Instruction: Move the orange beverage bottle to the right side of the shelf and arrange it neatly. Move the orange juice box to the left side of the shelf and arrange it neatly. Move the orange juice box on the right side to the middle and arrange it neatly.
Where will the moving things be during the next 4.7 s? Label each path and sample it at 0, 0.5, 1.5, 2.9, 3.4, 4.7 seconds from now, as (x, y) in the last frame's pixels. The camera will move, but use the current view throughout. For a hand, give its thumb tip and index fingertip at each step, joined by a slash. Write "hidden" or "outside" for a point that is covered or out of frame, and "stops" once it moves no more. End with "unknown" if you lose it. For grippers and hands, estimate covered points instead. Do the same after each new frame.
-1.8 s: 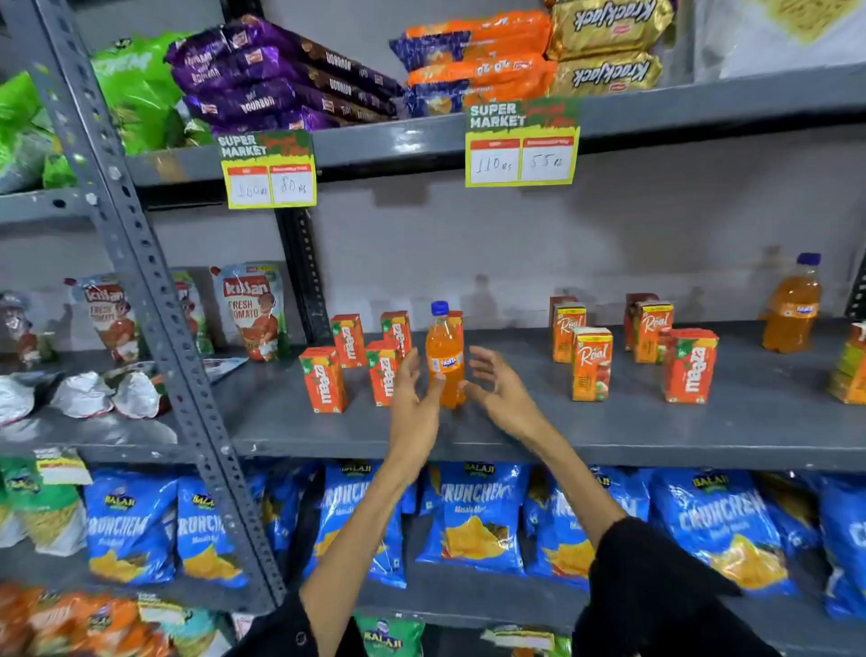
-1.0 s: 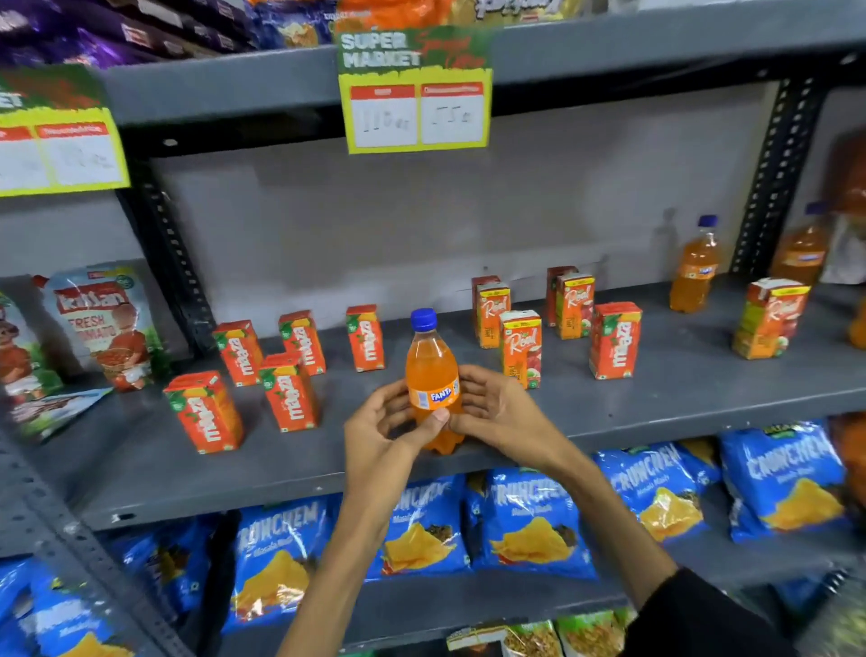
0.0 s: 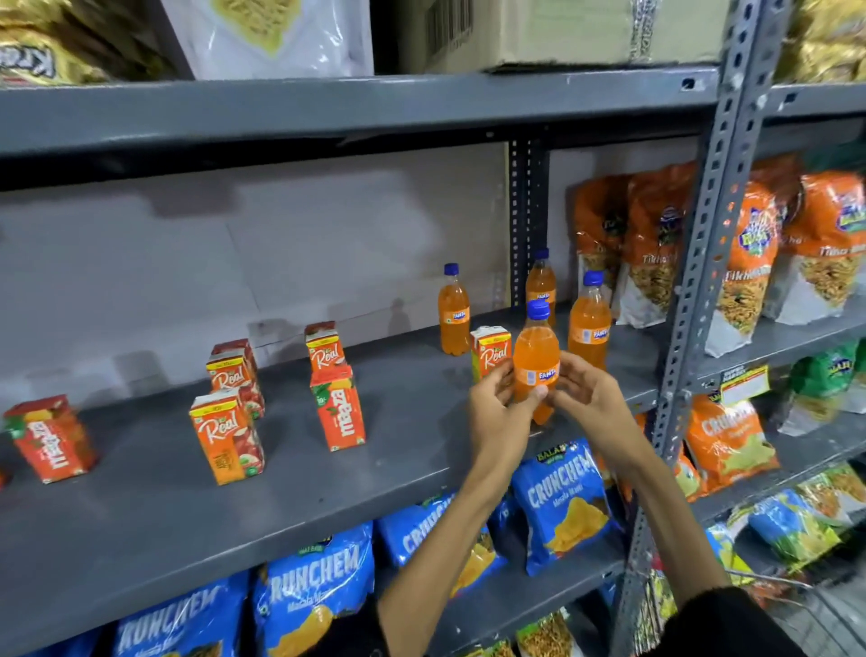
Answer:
orange Fanta bottle with blue cap: (537, 360) (538, 339) (538, 347) stops
orange Maaza juice box: (338, 408) (338, 408) (339, 398) outside outside outside
left hand: (546, 388)/(522, 359) (545, 365)/(528, 345) (342, 418)/(333, 407) outside outside (480, 391)/(467, 359)
right hand: (542, 392)/(538, 357) (543, 376)/(540, 336) (378, 419)/(376, 376) outside outside/(37, 476) (504, 387)/(505, 370)

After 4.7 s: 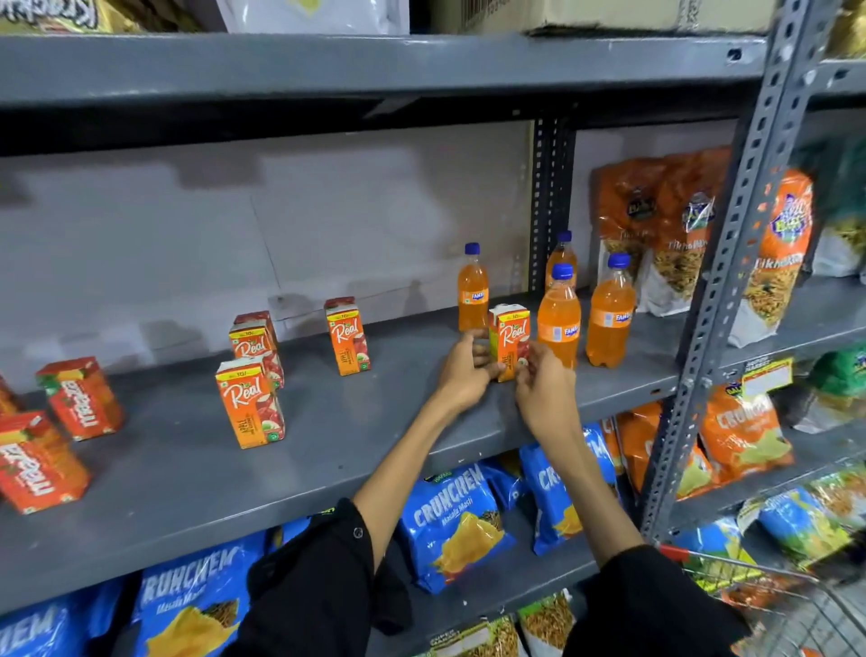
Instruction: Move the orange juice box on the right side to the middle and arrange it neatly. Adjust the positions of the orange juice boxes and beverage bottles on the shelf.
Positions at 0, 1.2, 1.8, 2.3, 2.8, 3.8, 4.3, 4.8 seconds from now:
orange Real juice box: (510, 341) (363, 380) (367, 379) (367, 379) (367, 379) (367, 379) (363, 376) (353, 379)
left hand: (498, 371)/(486, 339) (353, 413)/(341, 375) (107, 501)/(99, 471) outside outside (9, 529)/outside (291, 425)/(209, 415) (281, 422)/(230, 423)
right hand: (523, 367)/(524, 351) (373, 397)/(375, 366) (202, 462)/(215, 428) outside/(44, 463) outside/(33, 480) (126, 459)/(146, 444) (333, 421)/(398, 377) (330, 416)/(382, 384)

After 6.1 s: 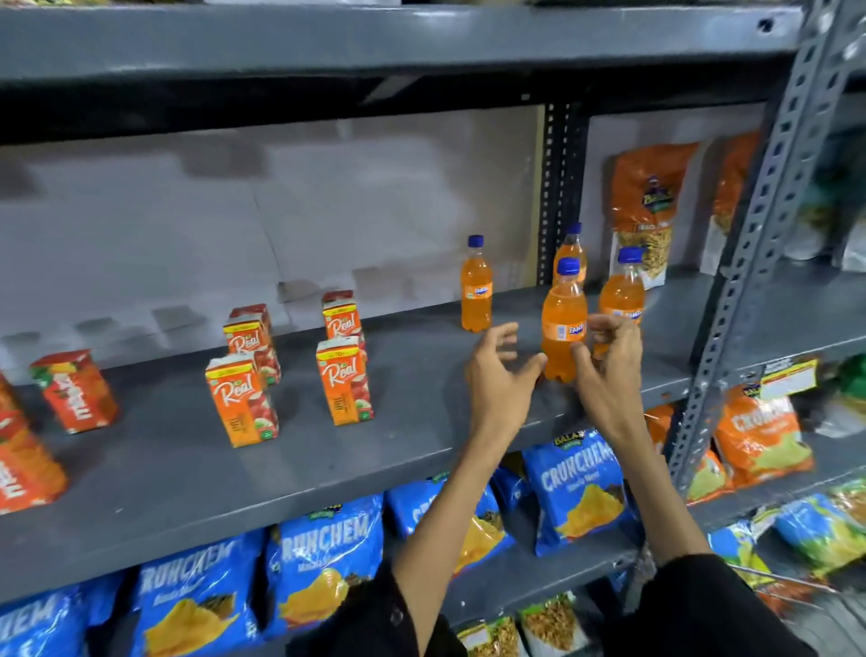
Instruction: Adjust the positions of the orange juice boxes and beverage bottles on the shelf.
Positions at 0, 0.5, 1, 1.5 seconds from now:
orange Fanta bottle with blue cap: (564, 322) (554, 321) (520, 328) (524, 329)
left hand: (543, 358)/(519, 331) (550, 363)/(534, 329) (515, 369)/(501, 331) (514, 379)/(490, 338)
right hand: (579, 341)/(590, 321) (564, 345)/(559, 316) (529, 352)/(523, 323) (531, 355)/(563, 310)

